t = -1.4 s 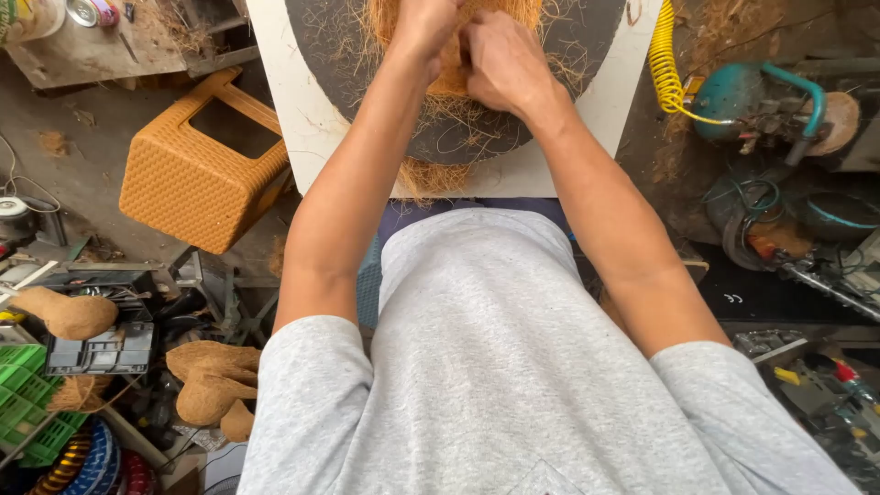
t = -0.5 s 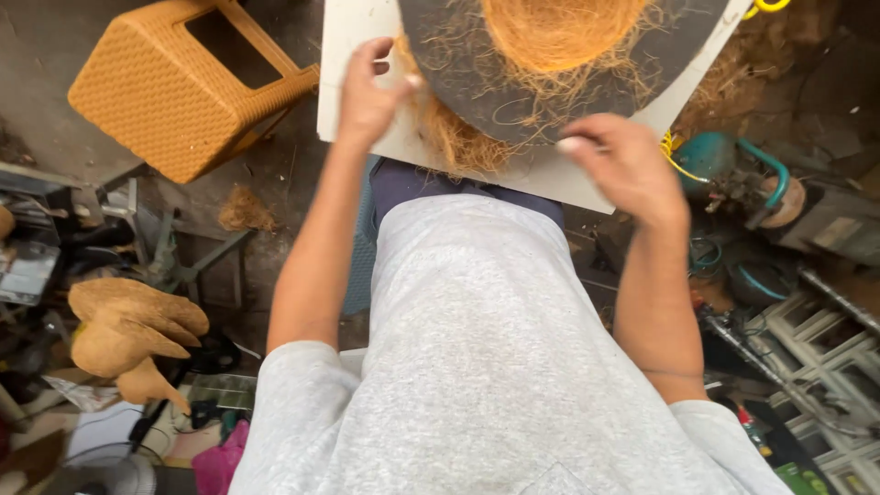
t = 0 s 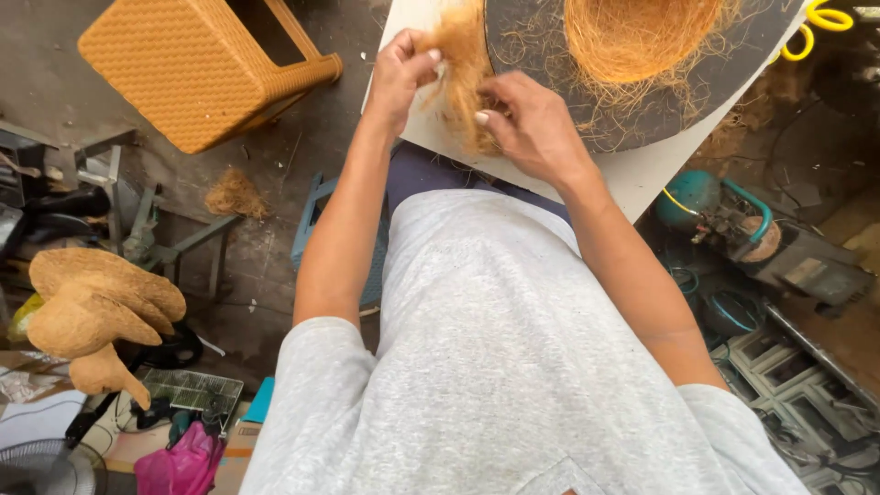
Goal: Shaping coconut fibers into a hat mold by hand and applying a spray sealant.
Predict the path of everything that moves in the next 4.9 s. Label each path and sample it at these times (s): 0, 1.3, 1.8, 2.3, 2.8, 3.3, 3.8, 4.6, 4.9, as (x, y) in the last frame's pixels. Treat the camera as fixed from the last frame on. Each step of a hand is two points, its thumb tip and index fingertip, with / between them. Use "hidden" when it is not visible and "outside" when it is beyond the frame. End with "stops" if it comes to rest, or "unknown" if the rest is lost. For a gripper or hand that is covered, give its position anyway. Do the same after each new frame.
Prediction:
dark round hat mold with fiber-lined crown: (641, 16) (641, 16) (641, 16) (641, 16) (641, 16) (641, 16) (641, 16) (675, 17) (738, 31)
loose bunch of coconut fibers: (461, 71) (448, 19) (541, 39) (743, 68) (796, 75) (797, 112) (809, 116) (793, 125) (706, 96)
small clump of coconut fibers: hidden hidden hidden (550, 113) (616, 113) (588, 126) (575, 142) (864, 185) (864, 185)
left hand: (435, 51)/(434, 46) outside (467, 36)/(458, 41) (469, 90)/(458, 57) (539, 150)/(532, 150) (507, 120)/(505, 110) (510, 172)/(510, 165) (536, 82)/(508, 45) (559, 167)/(552, 181)
right hand: (476, 119)/(469, 96) (461, 10)/outside outside/(607, 18) (834, 25)/(847, 4) (874, 49)/outside (854, 90)/outside (879, 114)/outside (847, 132)/outside (763, 98)/(804, 71)

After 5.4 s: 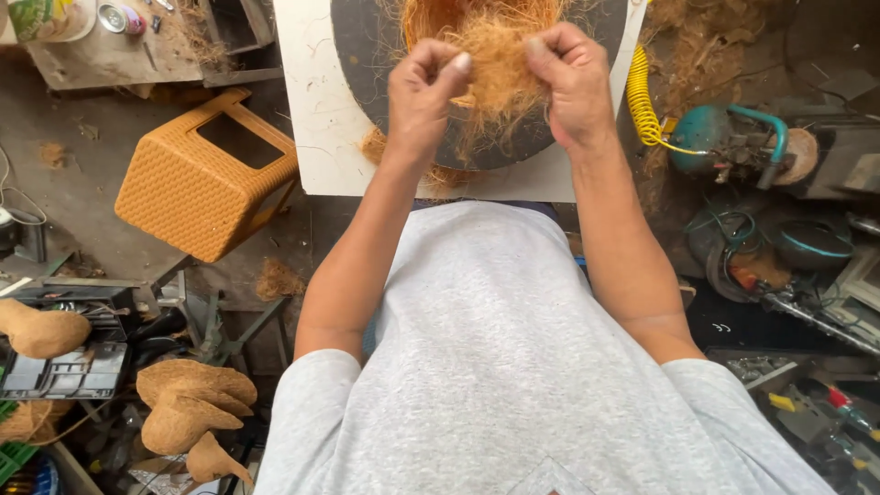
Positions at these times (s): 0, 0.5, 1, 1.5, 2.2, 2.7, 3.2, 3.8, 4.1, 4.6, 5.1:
loose bunch of coconut fibers: (498, 66) (479, 72) (482, 58) (489, 78) (498, 52) (501, 46) (490, 47) (472, 46) (469, 65) (485, 67) (484, 68)
left hand: (464, 59)/(461, 67) (467, 59)/(451, 43) (458, 59)/(435, 28) (481, 62)/(475, 70) (442, 45)/(425, 26) (477, 52)/(453, 19) (453, 46)/(433, 26) (453, 55)/(423, 19) (419, 58)/(450, 25) (466, 67)/(448, 52) (470, 69)/(459, 58)
right hand: (525, 44)/(533, 59) (481, 63)/(495, 40) (502, 45)/(512, 17) (484, 60)/(497, 49) (551, 16)/(567, 6) (542, 32)/(544, 3) (520, 44)/(534, 8) (460, 123)/(450, 101) (512, 51)/(517, 23) (504, 53)/(506, 51) (505, 70)/(513, 81)

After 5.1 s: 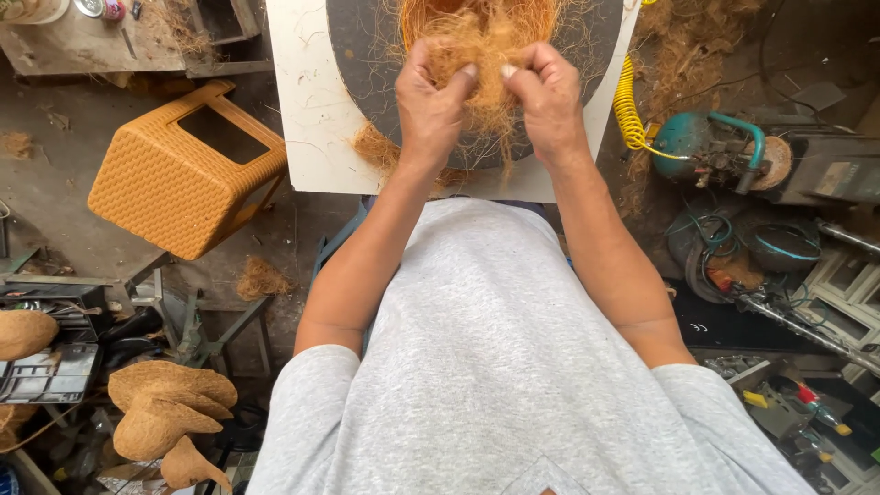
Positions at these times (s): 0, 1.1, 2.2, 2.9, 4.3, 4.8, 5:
loose bunch of coconut fibers: (484, 66) (495, 62) (503, 70) (495, 80) (493, 67) (618, 56) (584, 59)
left hand: (471, 67)/(460, 55) (459, 67)/(452, 25) (457, 71)/(433, 37) (481, 77)/(456, 52) (420, 62)/(416, 36) (300, 116)/(309, 98) (356, 136)/(317, 98)
right hand: (505, 69)/(513, 80) (519, 52)/(519, 43) (502, 70)/(528, 41) (483, 90)/(504, 55) (499, 67)/(521, 36) (651, 38)/(633, 8) (600, 49)/(625, 46)

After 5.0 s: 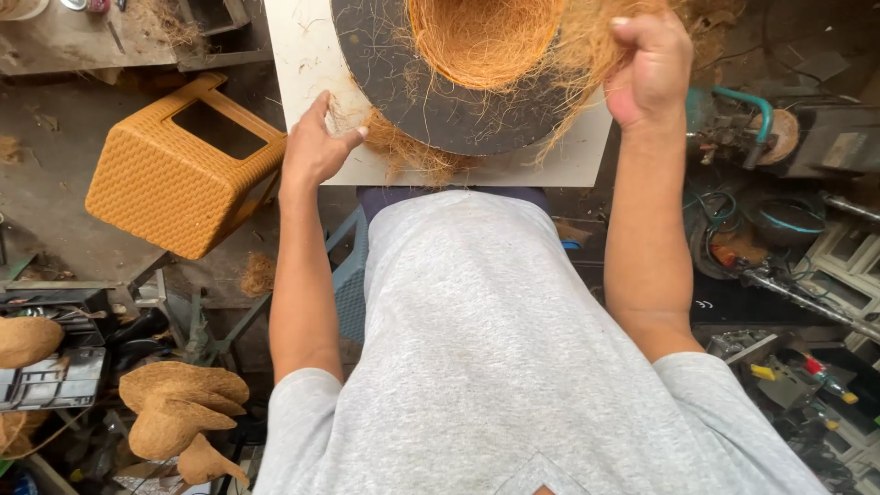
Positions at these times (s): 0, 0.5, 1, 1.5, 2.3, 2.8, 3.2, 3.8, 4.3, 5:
dark round hat mold with fiber-lined crown: (484, 22) (484, 22) (484, 22) (484, 22) (484, 22) (484, 22) (484, 22) (492, 34) (499, 40) (499, 40)
loose bunch of coconut fibers: (600, 41) (502, 42) (488, 51) (477, 69) (483, 87) (478, 93) (473, 69) (595, 43) (562, 56) (478, 47)
left hand: (365, 129)/(322, 91) (503, 70)/(480, 9) (487, 59)/(471, 29) (484, 62)/(461, 17) (475, 57)/(475, 59) (481, 65)/(479, 67) (452, 37)/(444, 33) (393, 89)/(338, 45) (433, 173)/(420, 157) outside
right hand: (616, 30)/(643, 26) (524, 24)/outside (498, 60)/(503, 54) (485, 53)/(485, 58) (505, 35)/(505, 42) (491, 48)/(493, 52) (474, 100)/(479, 64) (611, 19)/(606, 6) (576, 44)/(577, 30) (480, 63)/(490, 39)

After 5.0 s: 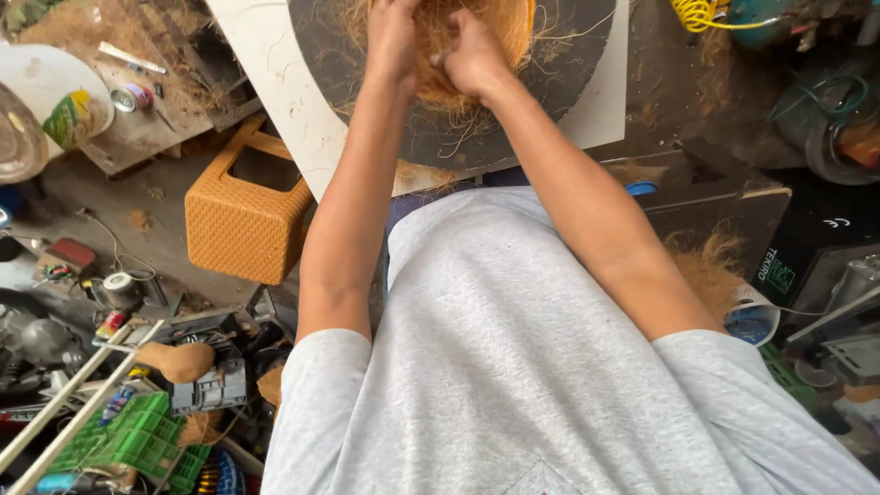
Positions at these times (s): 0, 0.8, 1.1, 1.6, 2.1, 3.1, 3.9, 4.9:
loose bunch of coconut fibers: (433, 41) (420, 37) (447, 37) (448, 28) (451, 35) (446, 16) (451, 45) (454, 63)
left hand: outside (405, 6)/(389, 4) (441, 0)/outside outside (432, 9)/outside outside/(433, 4) (415, 3)/(420, 15) (454, 118)/(425, 104)
right hand: (440, 57)/(446, 26) (430, 9)/(427, 2) (438, 19)/(426, 7) outside outside (449, 3)/outside outside (489, 119)/(474, 80)

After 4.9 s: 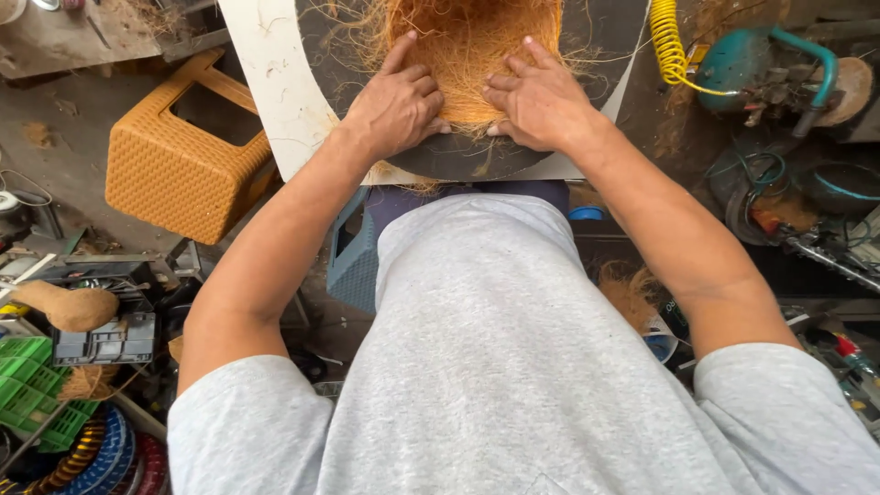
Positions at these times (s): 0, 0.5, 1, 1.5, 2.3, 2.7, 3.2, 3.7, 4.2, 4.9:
dark round hat mold with fiber-lined crown: (473, 44) (473, 44) (473, 44) (473, 44) (473, 44) (473, 44) (473, 44) (611, 94) (653, 161) (539, 62)
loose bunch of coconut fibers: (467, 69) (468, 53) (455, 50) (466, 45) (470, 42) (465, 46) hidden hidden hidden hidden
left hand: (456, 125)/(429, 103) (448, 107)/(467, 73) outside/(443, 16) outside/(441, 9) outside (436, 7)/(438, 13) (329, 67)/(296, 47) (437, 87)/(433, 51) (489, 109)/(483, 76) (410, 202)/(386, 129)
right hand: (490, 135)/(482, 89) (469, 129)/(467, 56) (478, 38)/outside (480, 13)/outside (468, 14)/(465, 17) (480, 4)/(473, 2) (646, 3)/outside (854, 168)/(862, 132) (840, 284)/(860, 273) (710, 54)/(707, 17)

